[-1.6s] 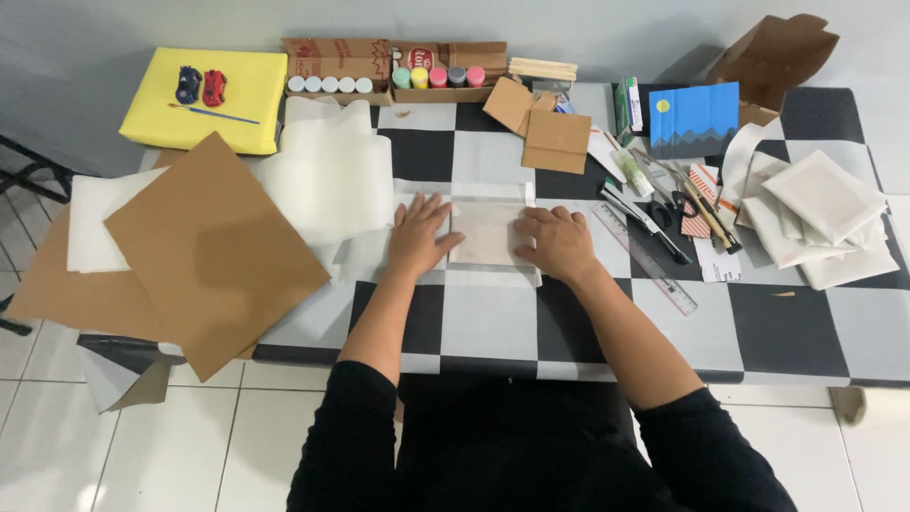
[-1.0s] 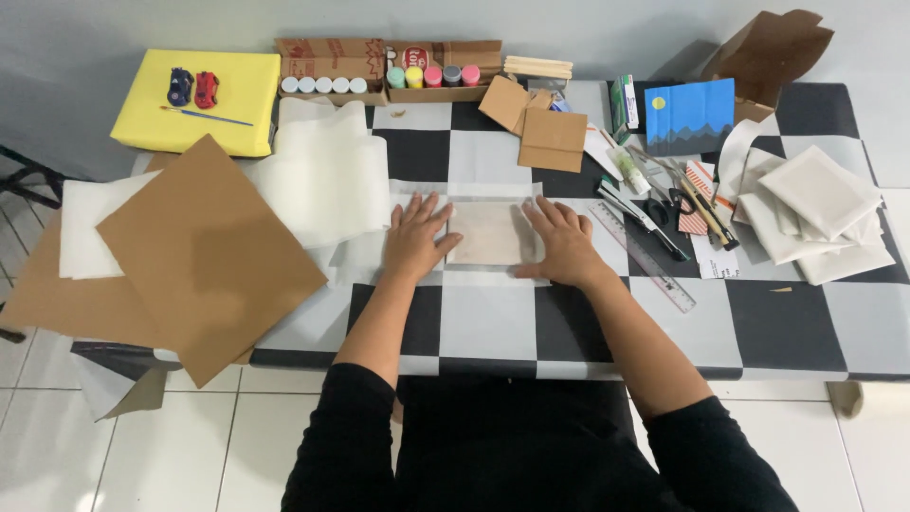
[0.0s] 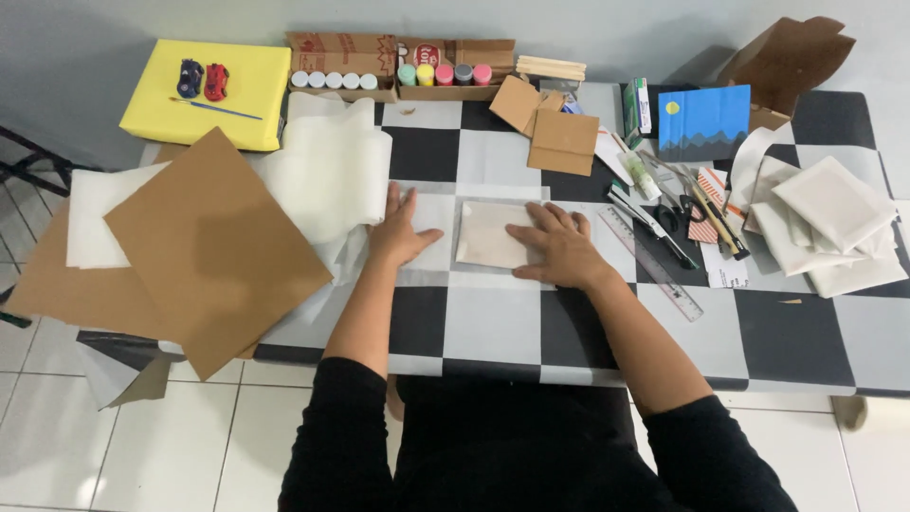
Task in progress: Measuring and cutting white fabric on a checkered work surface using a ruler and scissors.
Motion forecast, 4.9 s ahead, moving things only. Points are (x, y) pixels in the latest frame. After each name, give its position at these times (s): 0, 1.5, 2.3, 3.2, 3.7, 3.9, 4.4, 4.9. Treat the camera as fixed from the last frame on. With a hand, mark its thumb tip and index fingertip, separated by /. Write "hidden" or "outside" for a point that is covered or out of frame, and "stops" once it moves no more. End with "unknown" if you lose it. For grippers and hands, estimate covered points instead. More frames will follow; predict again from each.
fabric-wrapped square board: (500, 235) (583, 214) stops
small translucent white fabric piece: (452, 235) (409, 232) (406, 236) (408, 239) (420, 242) (423, 245) (405, 246) (405, 246)
left hand: (439, 233)/(412, 194) (401, 217)/(375, 178) (385, 197)/(386, 188) (367, 222)/(363, 193) (415, 236)/(406, 213) (414, 242)/(412, 220) (289, 186)/(257, 167) (278, 178)/(245, 165)
right hand: (514, 276)/(509, 230) (437, 234)/(433, 228) (440, 234)/(449, 229) (442, 267)/(446, 222) (443, 266)/(449, 218) (426, 208)/(433, 188) (273, 154)/(270, 138) (218, 93)/(196, 84)

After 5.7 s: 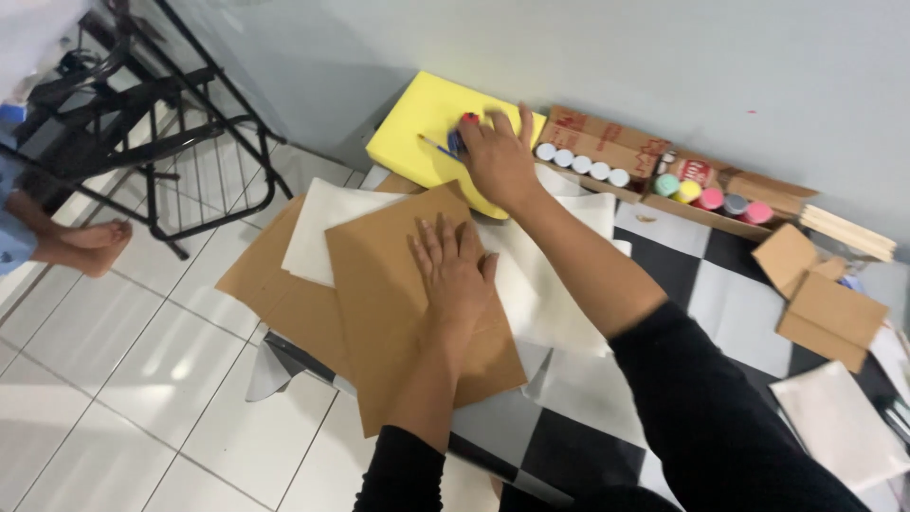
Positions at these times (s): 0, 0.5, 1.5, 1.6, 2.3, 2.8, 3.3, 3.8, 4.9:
small translucent white fabric piece: (586, 381) (586, 381) (586, 381) (586, 381) (586, 381) (586, 381) (626, 383) (636, 394) (693, 463)
dark blue toy car: (458, 142) (700, 333) outside outside outside outside outside outside hidden
left hand: (495, 255)/(467, 223) (681, 360)/(678, 344) outside outside outside outside (673, 363)/(663, 335) (567, 325)/(559, 305) (577, 345)/(573, 338)
right hand: (465, 153)/(466, 125) (689, 342)/(702, 320) outside outside outside outside (710, 406)/(710, 367) (628, 412)/(643, 351) (623, 365)/(641, 325)

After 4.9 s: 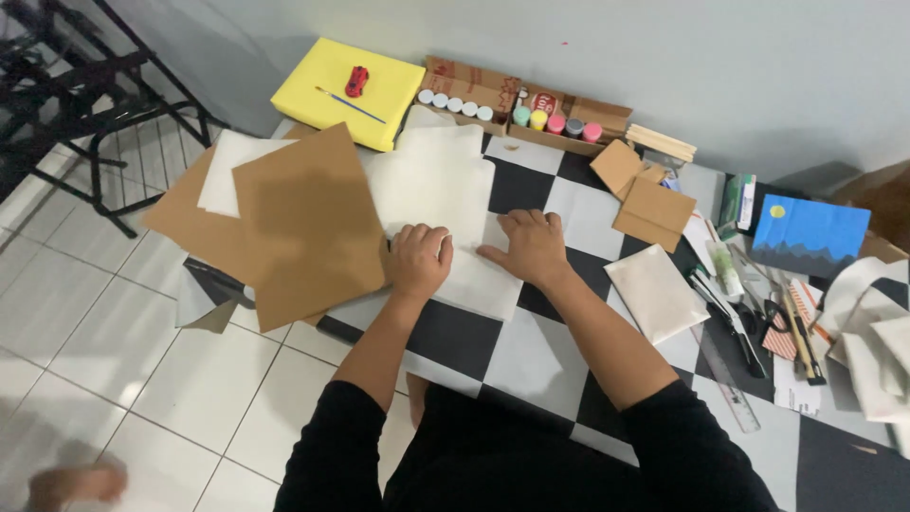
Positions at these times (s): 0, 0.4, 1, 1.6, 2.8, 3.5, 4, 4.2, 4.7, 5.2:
small translucent white fabric piece: (478, 276) (478, 276) (478, 276) (478, 276) (478, 276) (478, 276) (486, 256) (490, 254) (524, 274) (556, 288)
large brown cardboard sheet: (310, 225) (310, 225) (310, 225) (313, 223) (236, 231) (257, 214) stops
left hand: (449, 239)/(446, 234) (401, 238)/(372, 220) (312, 265)/(270, 260) (281, 282)/(255, 277) (221, 291)/(219, 280) (433, 228)/(425, 205) (517, 245)/(523, 234) (515, 253)/(522, 246) (554, 286)/(556, 266) (583, 316)/(587, 271)
right hand: (480, 246)/(501, 219) (427, 232)/(421, 214) (331, 253)/(326, 231) (306, 280)/(291, 248) (335, 187)/(329, 174) (437, 213)/(434, 194) (553, 247)/(560, 229) (535, 251)/(547, 245) (576, 284)/(585, 281) (615, 294)/(619, 279)

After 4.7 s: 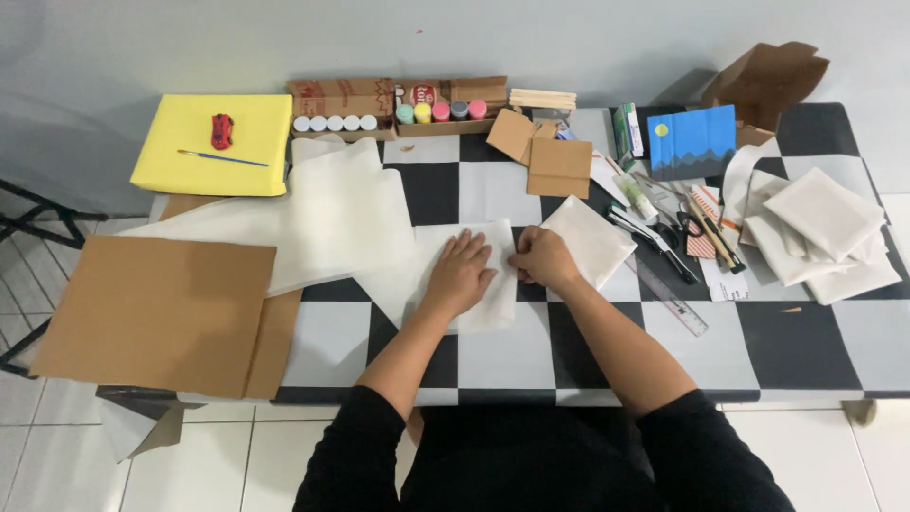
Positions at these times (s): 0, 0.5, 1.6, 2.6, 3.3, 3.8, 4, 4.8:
small translucent white fabric piece: (458, 276) (495, 277) (482, 278) stops
left hand: (494, 270)/(490, 249) (529, 289)/(518, 244) (474, 317)/(458, 255) stops
right hand: (513, 261)/(520, 254) (551, 256)/(549, 241) (511, 285)/(521, 240) (504, 278)/(520, 235) (518, 327)/(519, 244) (523, 329)/(528, 244) (533, 299)/(547, 236) (514, 298)/(517, 253)

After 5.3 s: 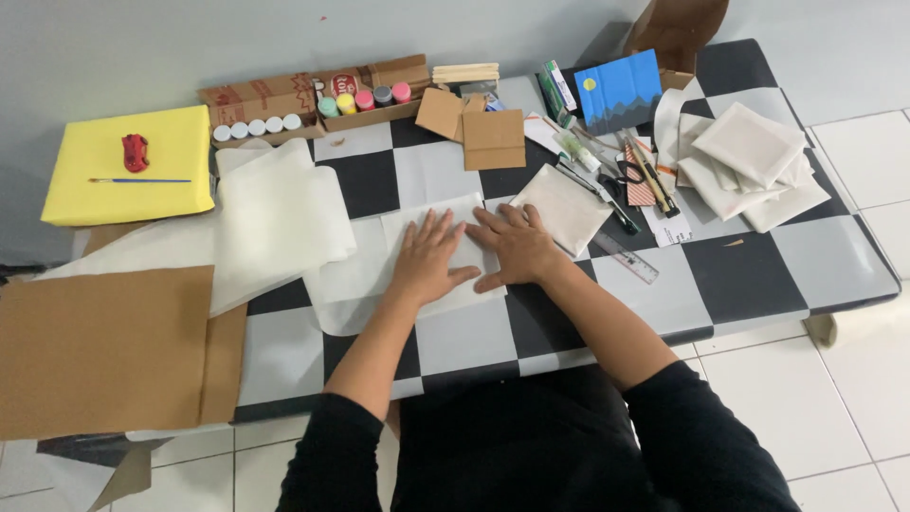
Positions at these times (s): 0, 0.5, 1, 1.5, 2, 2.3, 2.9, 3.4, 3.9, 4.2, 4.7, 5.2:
small translucent white fabric piece: (427, 259) (420, 251) (415, 239) stops
black-handled scissors: (617, 169) (621, 169) (618, 156) (540, 270) (536, 273) (520, 258) (508, 244) (509, 247) (515, 254) (511, 254) (509, 246) (501, 240)
left hand: (485, 271)/(463, 225) (487, 254)/(458, 212) (473, 226)/(450, 196) (469, 220)/(442, 193) (468, 219)/(441, 191) (453, 215)/(438, 190) (464, 212)/(438, 190) (496, 243)/(442, 192) (486, 228)/(443, 191) (493, 237)/(441, 191) (469, 215)/(440, 192) (473, 219)/(440, 192)
right hand: (473, 292)/(468, 228) (621, 185)/(615, 175) (620, 192)/(635, 168) (548, 305)/(559, 270) (554, 270)/(537, 289) (536, 252)/(513, 272) (530, 243)/(494, 256) (526, 247)/(504, 260) (530, 253)/(505, 261) (524, 254)/(501, 263) (523, 247)/(497, 255) (515, 242)/(490, 252)

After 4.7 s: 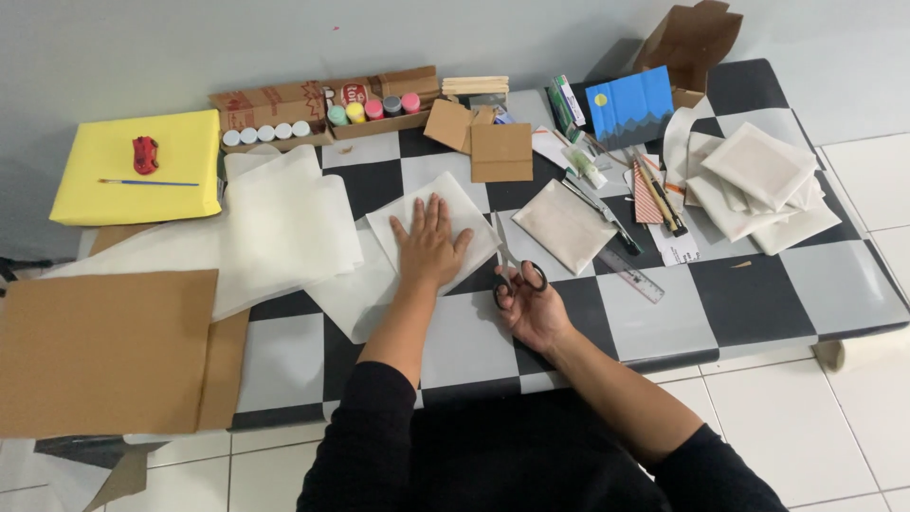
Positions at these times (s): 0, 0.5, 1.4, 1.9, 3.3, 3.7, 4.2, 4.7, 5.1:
black-handled scissors: (510, 262) (503, 256) (500, 244) (492, 235) (473, 207) (470, 200) (531, 168) (596, 191) (584, 185)
left hand: (472, 228)/(444, 204) (476, 233)/(444, 204) (477, 232)/(444, 204) (480, 236)/(446, 205) (470, 231)/(442, 205) (472, 229)/(443, 204) (475, 238)/(447, 208) (362, 252)/(352, 239) (408, 276)/(393, 254)
right hand: (525, 262)/(499, 269) (517, 257)/(492, 265) (516, 243)/(496, 255) (501, 234)/(494, 252) (480, 198)/(484, 223) (481, 192)/(483, 217) (525, 188)/(538, 179) (611, 197)/(596, 195) (462, 243)/(487, 228)

